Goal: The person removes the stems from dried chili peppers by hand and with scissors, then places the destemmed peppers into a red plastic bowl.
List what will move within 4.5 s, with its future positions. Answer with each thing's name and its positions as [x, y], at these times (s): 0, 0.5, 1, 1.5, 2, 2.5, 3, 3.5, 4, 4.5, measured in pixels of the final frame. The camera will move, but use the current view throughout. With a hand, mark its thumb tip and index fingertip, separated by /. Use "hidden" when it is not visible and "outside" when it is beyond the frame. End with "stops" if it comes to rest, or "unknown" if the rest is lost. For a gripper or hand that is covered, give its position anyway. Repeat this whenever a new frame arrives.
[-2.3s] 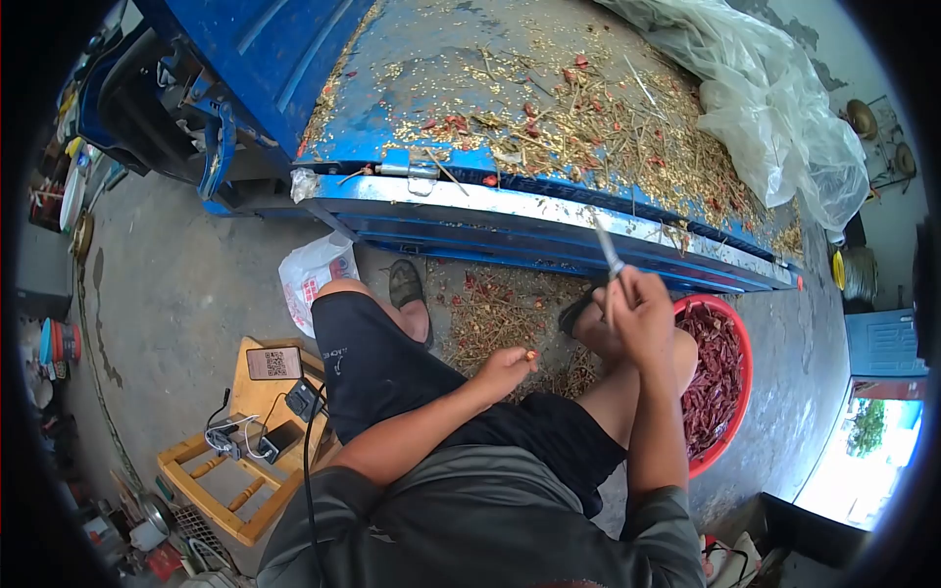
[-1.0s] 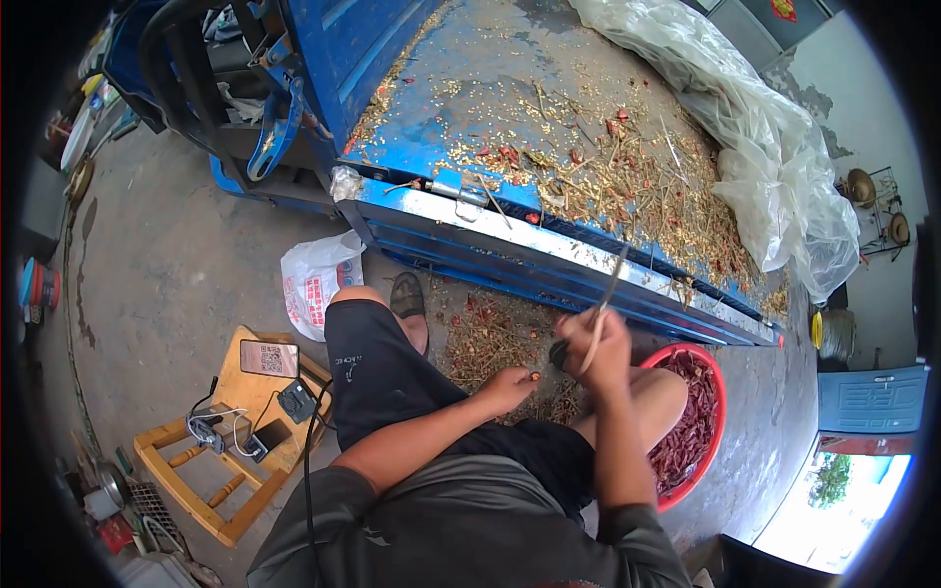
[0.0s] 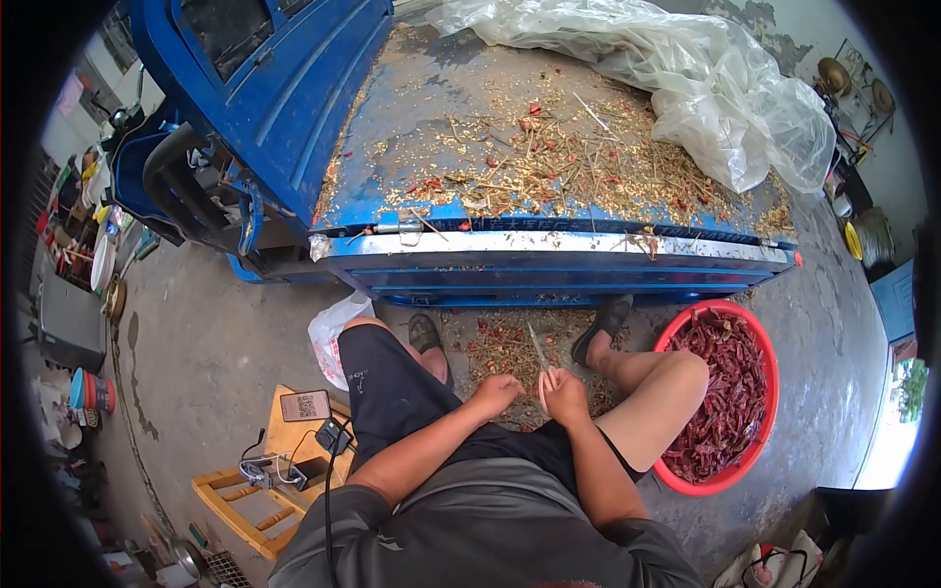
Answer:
pink-handled scissors: [544, 366] [526, 362] [526, 350] [536, 349] [553, 384] stops
left hand: [518, 387]/[522, 393] [514, 380]/[516, 387] [514, 374]/[515, 377] [517, 371]/[522, 373] [517, 363]/[524, 360] [516, 367]/[522, 365] [518, 361]/[523, 360] [520, 366]/[527, 363] stops
right hand: [539, 384]/[548, 378] [517, 377]/[521, 375] [523, 360]/[529, 359] [530, 358]/[532, 354] [545, 394]/[555, 389] [542, 397]/[559, 390] [557, 400]/[570, 391] [559, 396]/[570, 384] [551, 392]/[563, 382] [552, 396]/[563, 392]

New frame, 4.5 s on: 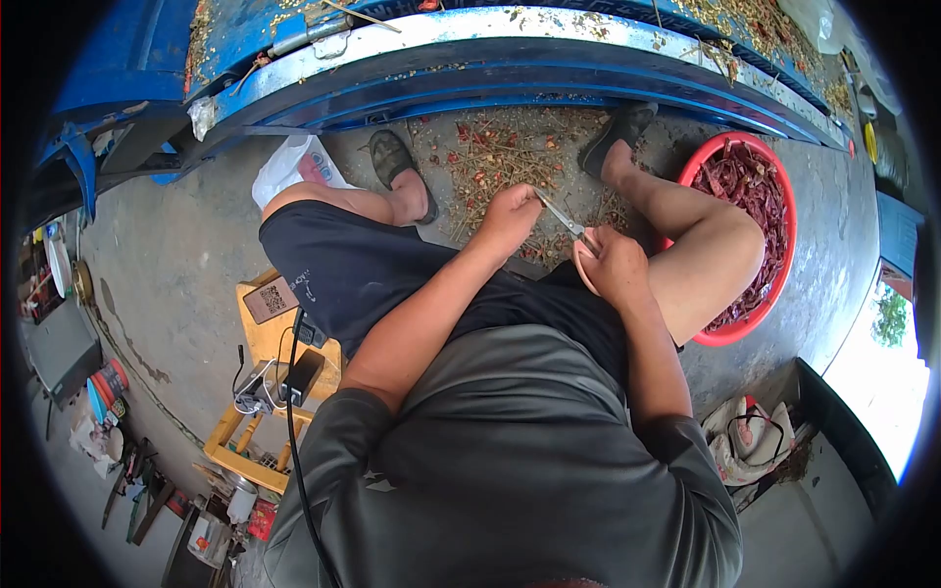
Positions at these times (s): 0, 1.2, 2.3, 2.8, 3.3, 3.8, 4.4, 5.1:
pink-handled scissors: [578, 232] [573, 234] [559, 188] [567, 190] [765, 247] [796, 202] outside outside
left hand: [540, 203]/[546, 206] [537, 202]/[546, 203] [536, 204]/[545, 203] [540, 212]/[550, 210] [539, 213]/[548, 215] [544, 214]/[555, 216] [534, 206]/[545, 208] [563, 179]/[571, 183]
right hand: [581, 248]/[594, 241] [568, 245]/[583, 248] [561, 198]/[570, 194] [546, 214]/[558, 212] [774, 230]/[773, 236] [785, 216]/[786, 222] outside unknown

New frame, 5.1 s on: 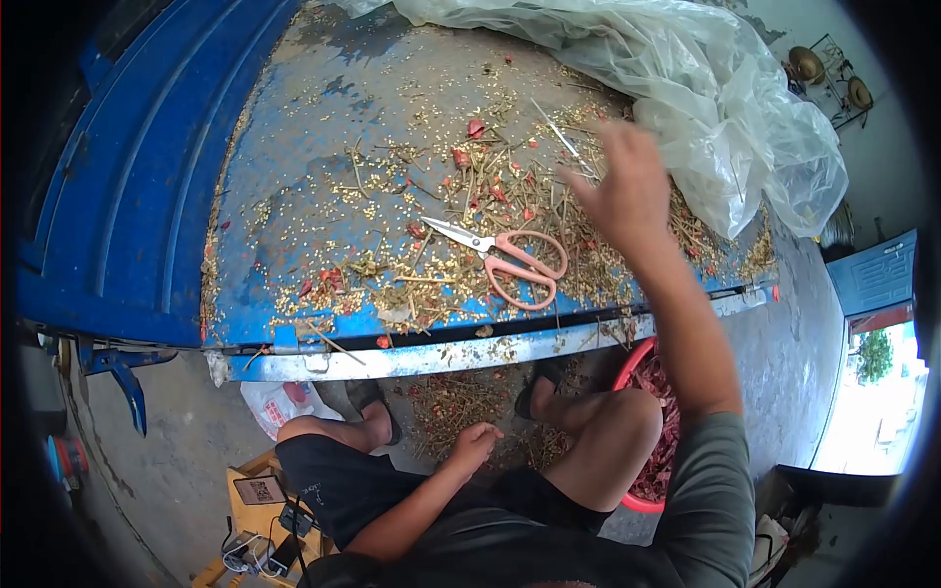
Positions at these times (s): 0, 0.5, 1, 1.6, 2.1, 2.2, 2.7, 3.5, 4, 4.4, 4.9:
translucent plastic sheet: [713, 100] [699, 77] [699, 45] [675, 64] [709, 64] [720, 76] [709, 117] [623, 97] [553, 93] [430, 108] [570, 45]
left hand: [495, 434]/[502, 437] [493, 408]/[500, 411] [501, 400]/[505, 405] [494, 389]/[494, 390] [486, 390]/[485, 391] [482, 388]/[480, 388] [484, 383]/[482, 383] [485, 375]/[481, 373] [484, 374]/[479, 370] [474, 379]/[468, 372] [476, 390]/[475, 393]
right hand: [570, 171]/[591, 131] [669, 82]/[678, 90] [734, 34]/[747, 39] [626, 77]/[644, 65] [788, 34]/[771, 28] [810, 78]/[797, 74] [798, 182]/[798, 187] [609, 87]/[610, 73] [552, 76]/[546, 68] [459, 59]/[450, 57] outside

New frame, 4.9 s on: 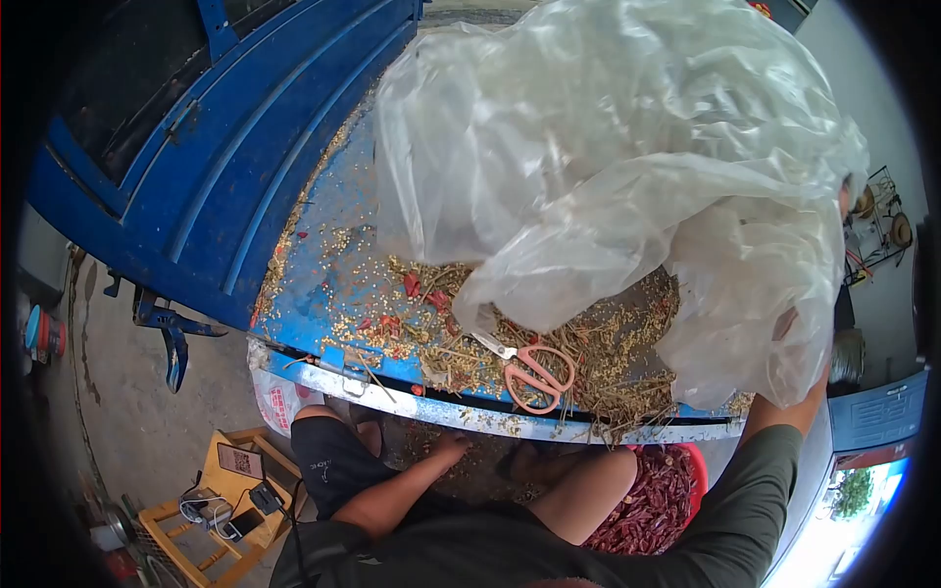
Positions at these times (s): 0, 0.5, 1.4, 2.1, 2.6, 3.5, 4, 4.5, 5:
translucent plastic sheet: [647, 176] [704, 209] [658, 160] [613, 155] [584, 149] [568, 149] [600, 163] [771, 241] [813, 309]
pale green spray bottle: [459, 126] [459, 126] [459, 126] [459, 126] [459, 126] [396, 102] [360, 139] stops
right hand: [822, 165]/[809, 149] [782, 343]/[777, 338] [673, 57]/[684, 69] [485, 154]/[498, 138] [509, 185]/[504, 172] [364, 118]/[395, 107] [482, 151]/[487, 120] [853, 282]/[848, 285] [810, 394]/[844, 362]

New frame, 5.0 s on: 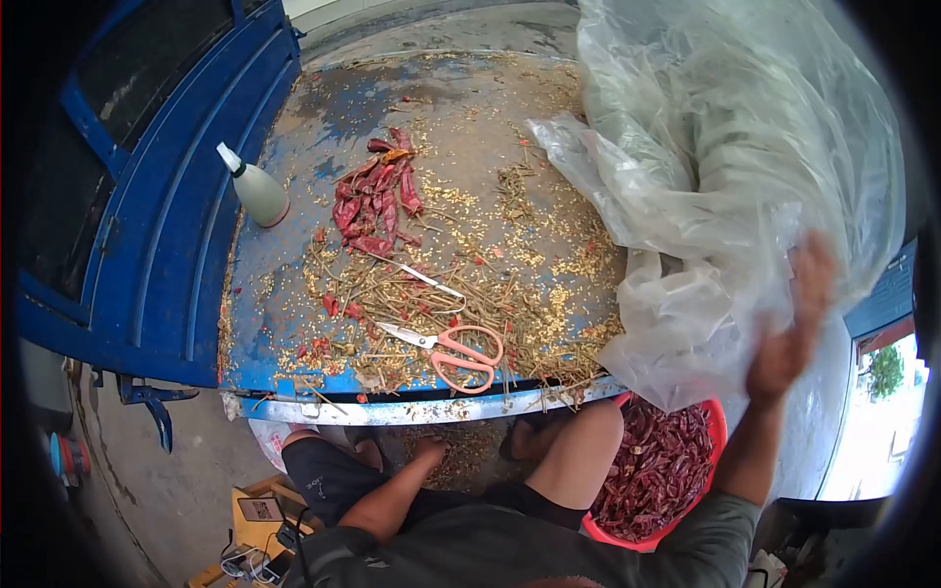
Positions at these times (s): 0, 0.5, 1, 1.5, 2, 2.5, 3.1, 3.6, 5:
pink-handled scissors: [435, 344] [435, 344] [435, 344] [435, 344] [435, 344] [435, 344] [501, 328] [572, 327] [572, 327]
translucent plastic sheet: [728, 198] [729, 132] [742, 175] [666, 243] stops
bunch of dried red chilies: [373, 198] [373, 198] [373, 198] [373, 198] [374, 214] [324, 288] stops
dried red chili pepper: [400, 140] [400, 140] [400, 140] [400, 140] [400, 140] [400, 140] [400, 140] [400, 140] [424, 502]
left hand: [447, 443]/[445, 440] [440, 449]/[441, 448] [442, 453]/[441, 454] [444, 451]/[444, 450] [447, 448]/[450, 449] [447, 471]/[451, 474] [437, 478]/[442, 479] [446, 477]/[449, 478] [440, 496]/[447, 499]
right hand: [758, 301]/[791, 250] [798, 230]/[804, 237] [766, 222]/[798, 230] [492, 219]/[511, 186] [349, 192]/[364, 164] [330, 304]/[328, 262] [533, 359]/[526, 338] [423, 240]/[434, 217] [453, 532]/[448, 523]

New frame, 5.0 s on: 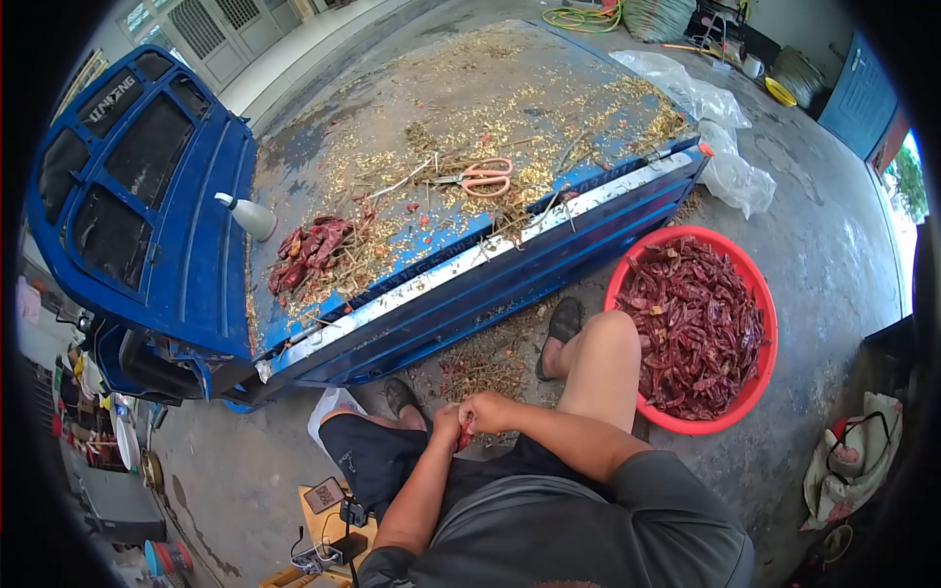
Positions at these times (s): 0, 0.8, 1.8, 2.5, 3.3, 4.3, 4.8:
dried red chili pepper: [465, 435] [476, 417] [489, 394] [484, 395] [486, 404] [564, 339] hidden
left hand: [459, 406]/[468, 409] [479, 410]/[483, 417] [467, 403]/[475, 409] [461, 401]/[466, 402] [465, 398]/[470, 399] [482, 404]/[487, 407] [475, 405]/[481, 405]
right hand: [474, 433]/[467, 424] [475, 410]/[475, 402] [471, 380]/[474, 392] [492, 350]/[492, 360] [466, 395]/[465, 395] [532, 323]/[524, 323] [478, 416]/[483, 413]

